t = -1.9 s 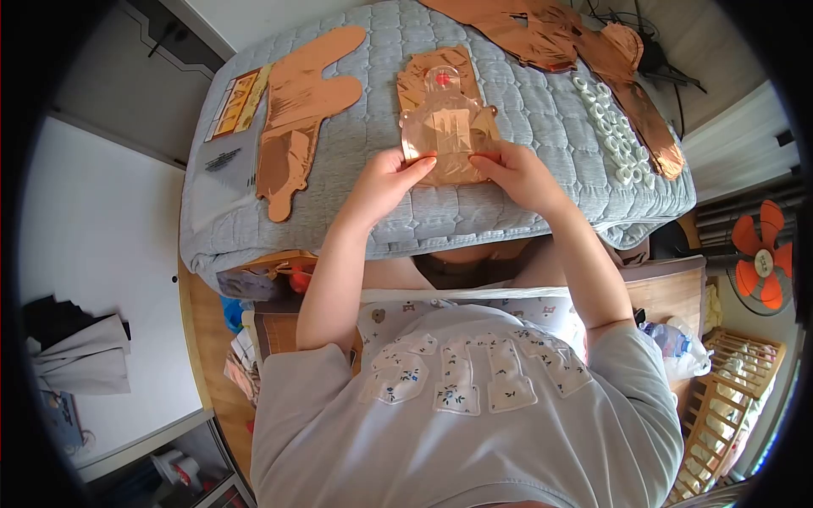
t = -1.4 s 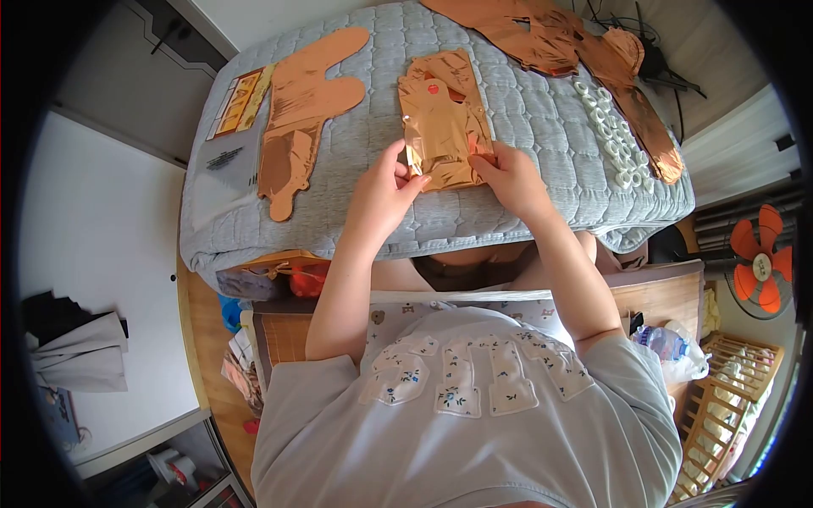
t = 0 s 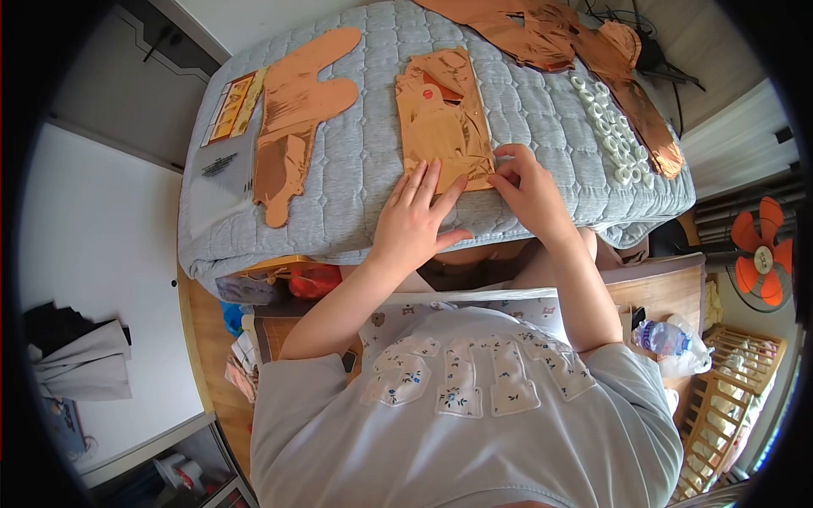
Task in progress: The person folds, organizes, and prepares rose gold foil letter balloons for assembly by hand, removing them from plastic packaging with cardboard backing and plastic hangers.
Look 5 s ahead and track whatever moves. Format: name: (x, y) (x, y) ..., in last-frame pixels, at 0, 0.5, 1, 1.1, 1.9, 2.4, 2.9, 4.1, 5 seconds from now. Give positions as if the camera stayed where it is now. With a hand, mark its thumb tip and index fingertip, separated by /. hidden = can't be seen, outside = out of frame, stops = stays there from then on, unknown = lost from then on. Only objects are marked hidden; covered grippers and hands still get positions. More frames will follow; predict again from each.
small folded rose gold foil balloon: (441, 140) (442, 140) (444, 141) (445, 139) (444, 142) (445, 144) (447, 155) (458, 197) (458, 191)
stack of folded rose gold foil balloons: (445, 112) (445, 112) (445, 112) (445, 112) (440, 127) (449, 136) (454, 140) (472, 171) (470, 164)
left hand: (465, 237)/(465, 179) (465, 238)/(467, 182) (465, 238)/(464, 182) (462, 239)/(460, 185) (437, 238)/(422, 196) (421, 207)/(412, 164) (426, 230)/(425, 152) (415, 205)/(435, 170) (423, 192)/(442, 170)
right hand: (495, 180)/(498, 155) (500, 183)/(502, 160) (492, 216)/(481, 189) (487, 215)/(481, 188) (497, 213)/(489, 188) (495, 194)/(495, 160) (494, 227)/(480, 145) (499, 207)/(486, 176) (492, 194)/(476, 170)

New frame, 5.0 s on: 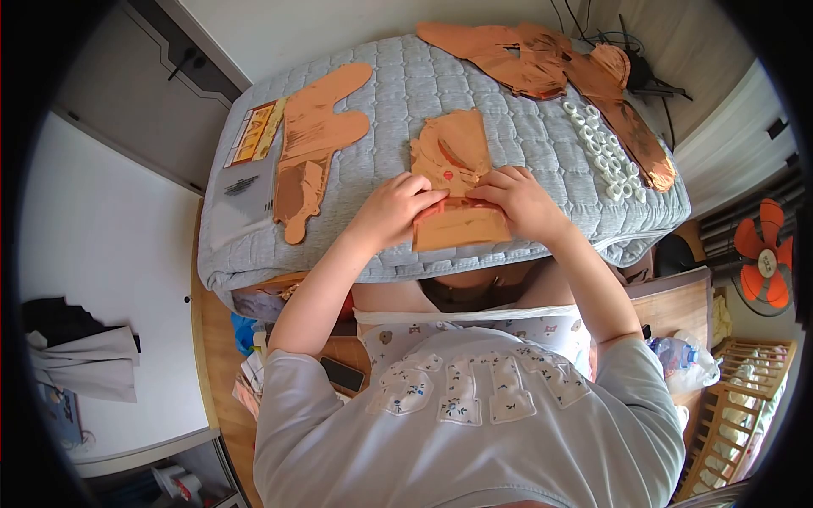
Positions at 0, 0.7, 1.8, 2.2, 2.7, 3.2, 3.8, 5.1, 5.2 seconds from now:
stack of folded rose gold foil balloons: (456, 180) (451, 152) (461, 154) (462, 156) (457, 162) (446, 157) (443, 158) (463, 153) (463, 154)
left hand: (427, 214)/(443, 194) (429, 184)/(412, 147) (455, 185)/(462, 140) (459, 193)/(462, 143) (460, 194)/(459, 144) (431, 197)/(432, 134) (415, 209)/(414, 133) (466, 167)/(443, 129) (470, 172)/(444, 128)
right hand: (489, 214)/(473, 193) (471, 164)/(482, 160) (492, 175)/(499, 152) (490, 188)/(493, 161) (461, 162)/(458, 123) (452, 167)/(462, 131) unknown

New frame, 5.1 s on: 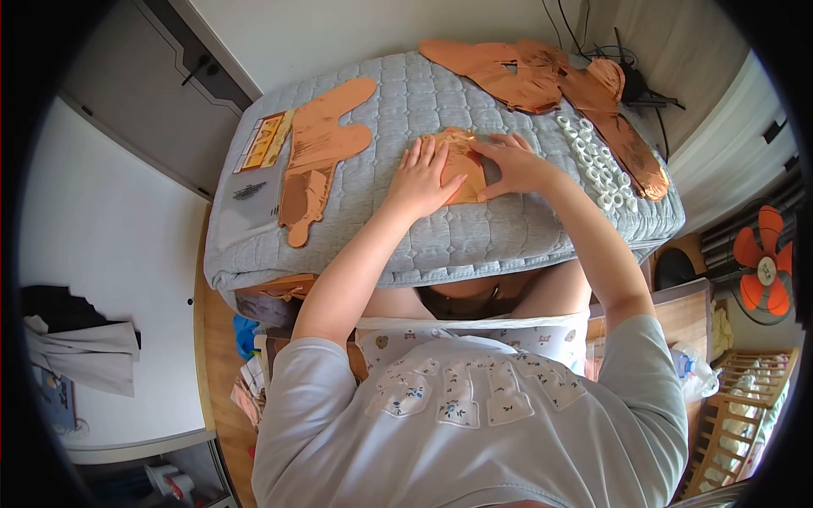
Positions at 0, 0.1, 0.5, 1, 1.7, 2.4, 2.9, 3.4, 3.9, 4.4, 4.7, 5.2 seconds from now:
stack of folded rose gold foil balloons: (459, 165) (459, 166) (460, 167) (446, 182) (453, 202) (465, 198) stops
left hand: (461, 179)/(440, 143) (464, 183)/(441, 142) (465, 193)/(451, 140) (463, 247)/(469, 205) (444, 167)/(432, 168) (455, 186)/(470, 157) stops
right hand: (481, 202)/(473, 146) (483, 206)/(472, 146) (487, 209)/(472, 146) (488, 223)/(472, 157) (491, 207)/(486, 178) (498, 176)/(492, 153) (487, 165)/(477, 156) (478, 168)/(471, 158) (487, 171)/(477, 159) (488, 173)/(475, 161) (489, 178)/(477, 168) (489, 183)/(477, 173)

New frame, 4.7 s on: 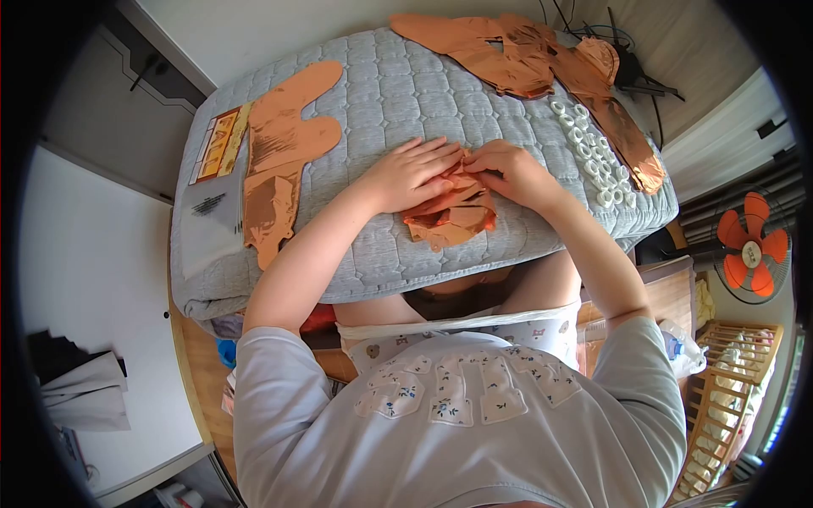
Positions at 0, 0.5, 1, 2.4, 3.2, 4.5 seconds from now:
left hand: (448, 188)/(459, 151) (451, 194)/(459, 151) (450, 201)/(462, 151) (459, 191)/(477, 146) (456, 181)/(469, 146) (456, 193)/(475, 153)
right hand: (483, 177)/(470, 166) (484, 183)/(470, 173) (487, 191)/(468, 171) (491, 198)/(477, 182) (484, 181)/(475, 171) (490, 205)/(472, 178)

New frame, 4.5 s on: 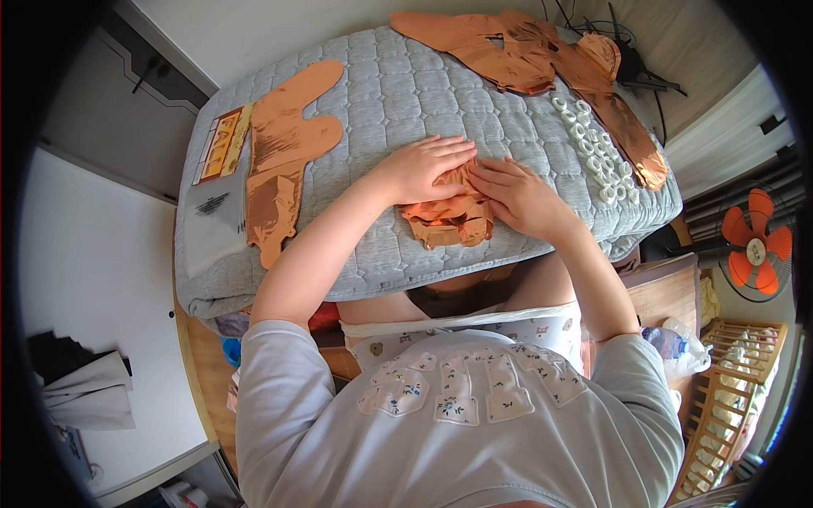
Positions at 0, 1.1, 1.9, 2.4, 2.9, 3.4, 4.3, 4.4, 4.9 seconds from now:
stack of folded rose gold foil balloons: (451, 204) (448, 202) (446, 197) (454, 201) (458, 207) (459, 207) stops
left hand: (458, 190)/(476, 150) (454, 196)/(478, 151) (449, 174)/(470, 140) (449, 185)/(472, 154) (448, 192)/(467, 167) (448, 194)/(461, 170) (457, 188)/(446, 158) (457, 188)/(445, 158) (474, 178)/(488, 150)
right hand: (492, 202)/(473, 175) (479, 208)/(477, 196) (460, 178)/(469, 161) (481, 186)/(481, 165) (483, 184)/(486, 167) (486, 187)/(485, 174) (485, 204)/(477, 192) (485, 207)/(477, 197) (488, 209)/(481, 203)

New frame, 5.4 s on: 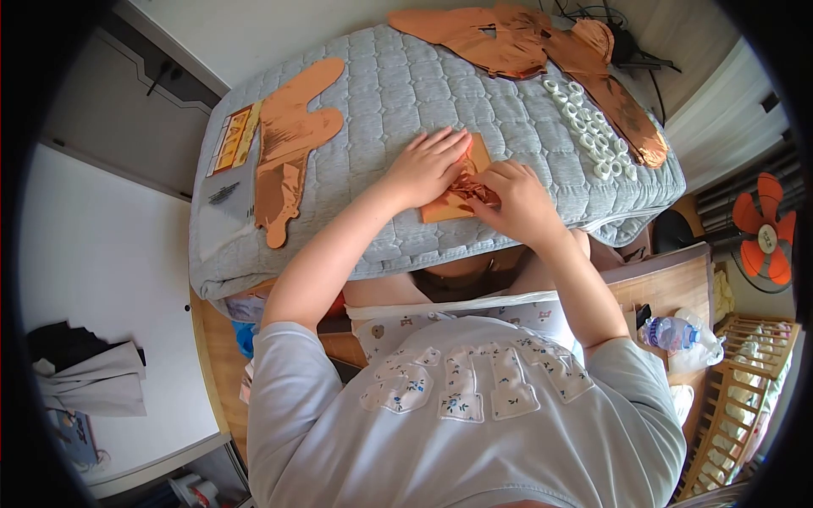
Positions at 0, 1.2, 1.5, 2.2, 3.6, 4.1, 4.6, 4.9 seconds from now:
left hand: (459, 166)/(468, 136) (461, 169)/(468, 136) (462, 168)/(476, 138) (452, 159)/(465, 125) (415, 215)/(443, 150) (424, 177)/(424, 122) (453, 234)/(454, 178) unknown
right hand: (480, 202)/(475, 185) (495, 195)/(479, 183) (489, 204)/(475, 196) (466, 175)/(459, 164) (465, 175)/(464, 170) (463, 173)/(460, 168) (460, 171)/(460, 165) (476, 192)/(465, 167)

